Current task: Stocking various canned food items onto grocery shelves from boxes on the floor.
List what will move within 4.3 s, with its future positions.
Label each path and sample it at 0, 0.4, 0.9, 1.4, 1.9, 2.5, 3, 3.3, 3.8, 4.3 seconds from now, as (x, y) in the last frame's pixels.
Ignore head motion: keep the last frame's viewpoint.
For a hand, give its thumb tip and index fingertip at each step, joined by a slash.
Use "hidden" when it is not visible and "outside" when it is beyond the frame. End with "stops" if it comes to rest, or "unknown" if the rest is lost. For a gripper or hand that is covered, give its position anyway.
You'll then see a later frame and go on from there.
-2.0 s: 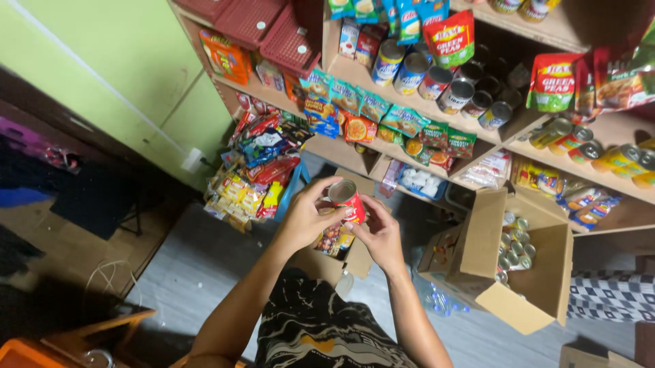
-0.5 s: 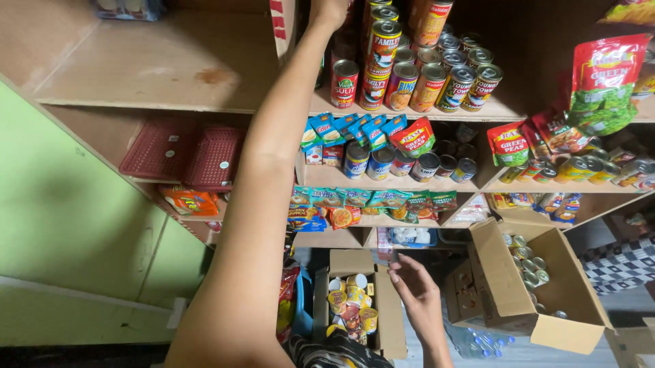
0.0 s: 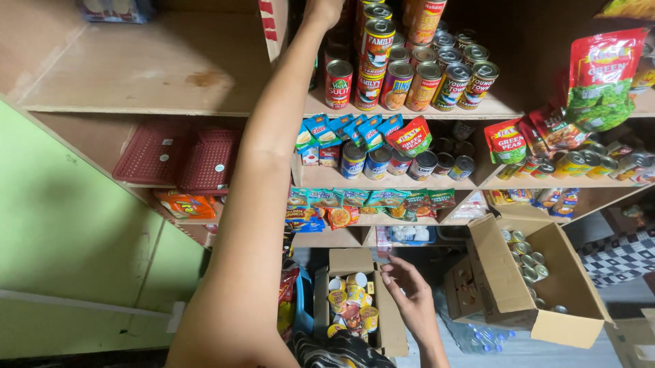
right hand: (386, 280)/(390, 260) (384, 284)/(388, 263) (369, 288)/(370, 268) (369, 291)/(370, 271) (367, 291)/(368, 272) (366, 293)/(367, 274) (366, 294)/(367, 275) stops

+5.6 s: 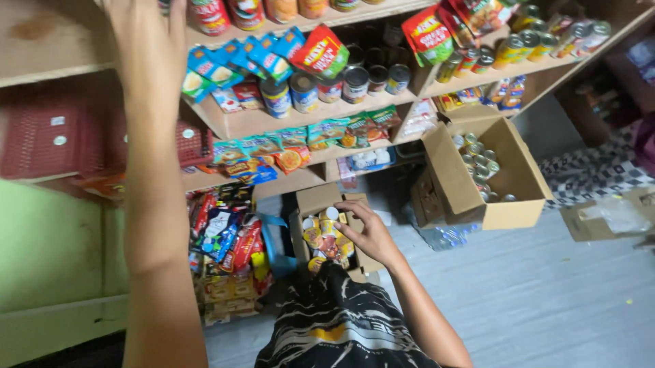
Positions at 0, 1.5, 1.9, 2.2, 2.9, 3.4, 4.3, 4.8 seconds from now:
red and yellow corned beef can: hidden hidden hidden hidden (476, 186) (496, 158) (508, 114) outside
left hand: (200, 30)/(175, 1) (381, 291)/(364, 267) (408, 249)/(394, 228) (451, 205)/(438, 186) (465, 203)/(449, 186) (475, 190)/(458, 171) (522, 133)/(496, 104) (545, 82)/(533, 49)
right hand: (338, 228)/(337, 207) (396, 280)/(390, 264) (423, 237)/(417, 224) (465, 189)/(463, 182) (468, 190)/(477, 186) (501, 151)/(502, 152) (517, 123)/(511, 93) outside

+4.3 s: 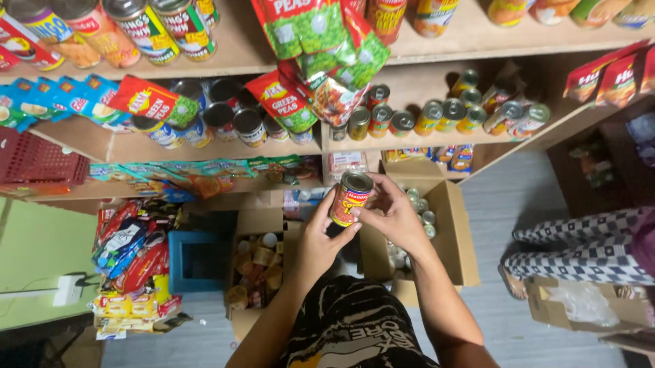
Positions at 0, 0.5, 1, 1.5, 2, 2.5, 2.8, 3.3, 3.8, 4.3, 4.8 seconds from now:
red and yellow corned beef can: (350, 199) outside hidden hidden hidden hidden hidden hidden hidden hidden hidden
green Young's Town sardines can: hidden hidden hidden hidden hidden hidden (454, 233) (440, 236) (431, 238) (391, 205) (262, 210)
left hand: (358, 226)/(337, 185) (363, 179)/(348, 139) (346, 166)/(337, 139) (337, 168)/(328, 144) (332, 170)/(322, 145) (371, 195)/(366, 170) (383, 224)/(381, 205) (380, 221)/(382, 220) (382, 217)/(381, 209) (378, 223)/(372, 197) (291, 216)/(263, 194)
right hand: (356, 212)/(363, 175) outside unknown

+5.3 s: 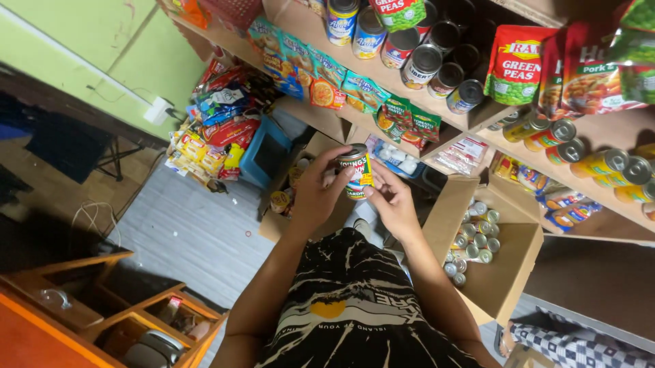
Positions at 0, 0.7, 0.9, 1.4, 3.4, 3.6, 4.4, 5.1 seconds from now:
green Young's Town sardines can: (355, 175) (335, 164) (333, 162) (335, 162) hidden outside hidden hidden
left hand: (350, 170)/(350, 150) (328, 156)/(338, 148) (324, 154)/(336, 146) (327, 151)/(332, 129) unknown
right hand: (366, 190)/(369, 159) (361, 181)/(354, 160) (361, 179)/(354, 159) (360, 178)/(354, 156) (435, 170)/(442, 146) (435, 168)/(441, 145) (437, 178)/(443, 157) (426, 215)/(432, 204)

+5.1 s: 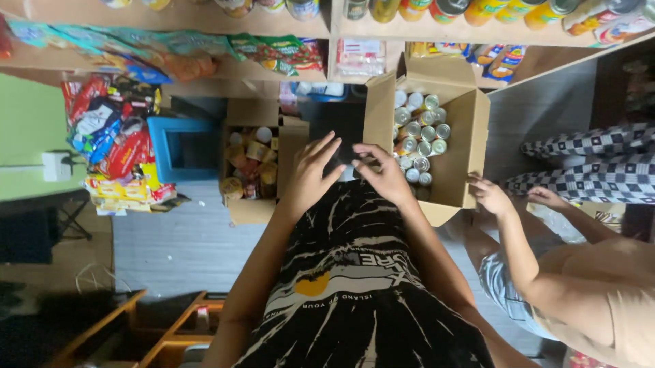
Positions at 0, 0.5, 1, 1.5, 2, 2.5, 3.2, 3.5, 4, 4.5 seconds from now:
blue and white 555 tuna can: hidden hidden hidden hidden (392, 94) (274, 149) (248, 173) (248, 174) (248, 171) (259, 171)
left hand: (342, 168)/(336, 138) (326, 165)/(315, 139) (292, 164)/(273, 145) (285, 161)/(267, 140) (296, 158)/(275, 132) (290, 162)/(270, 140) (267, 181)/(236, 156) (278, 185)/(209, 157) (267, 183)/(213, 149) (230, 174)/(231, 143)
right hand: (355, 164)/(355, 148) (400, 115)/(401, 110) (385, 79)/(381, 76) (389, 92)/(395, 90) (389, 94)/(397, 75) (296, 147)/(278, 117) (281, 194)/(235, 143) (278, 191)/(237, 142) (281, 198)/(235, 135) (287, 199)/(249, 131)

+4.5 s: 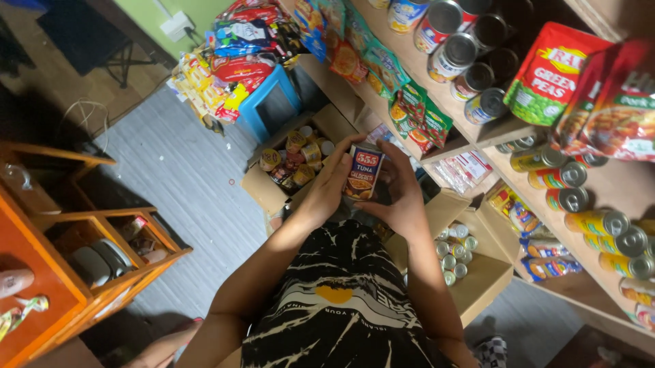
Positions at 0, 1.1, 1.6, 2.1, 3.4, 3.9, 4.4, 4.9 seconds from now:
blue and white 555 tuna can: (361, 173) (441, 247) (432, 283) (422, 308) hidden hidden hidden hidden
left hand: (346, 155)/(364, 138) (425, 252)/(438, 220) (417, 287)/(438, 256) (420, 323)/(446, 299) outside (651, 246)/outside (599, 271)/(641, 262) (627, 240)/outside
right hand: (356, 209)/(383, 143) (446, 255)/(470, 233) (434, 291)/(447, 275) (411, 317)/(435, 306) (495, 362)/(511, 357) (494, 348)/(507, 342) (494, 342)/(506, 334) (489, 343)/(503, 336)

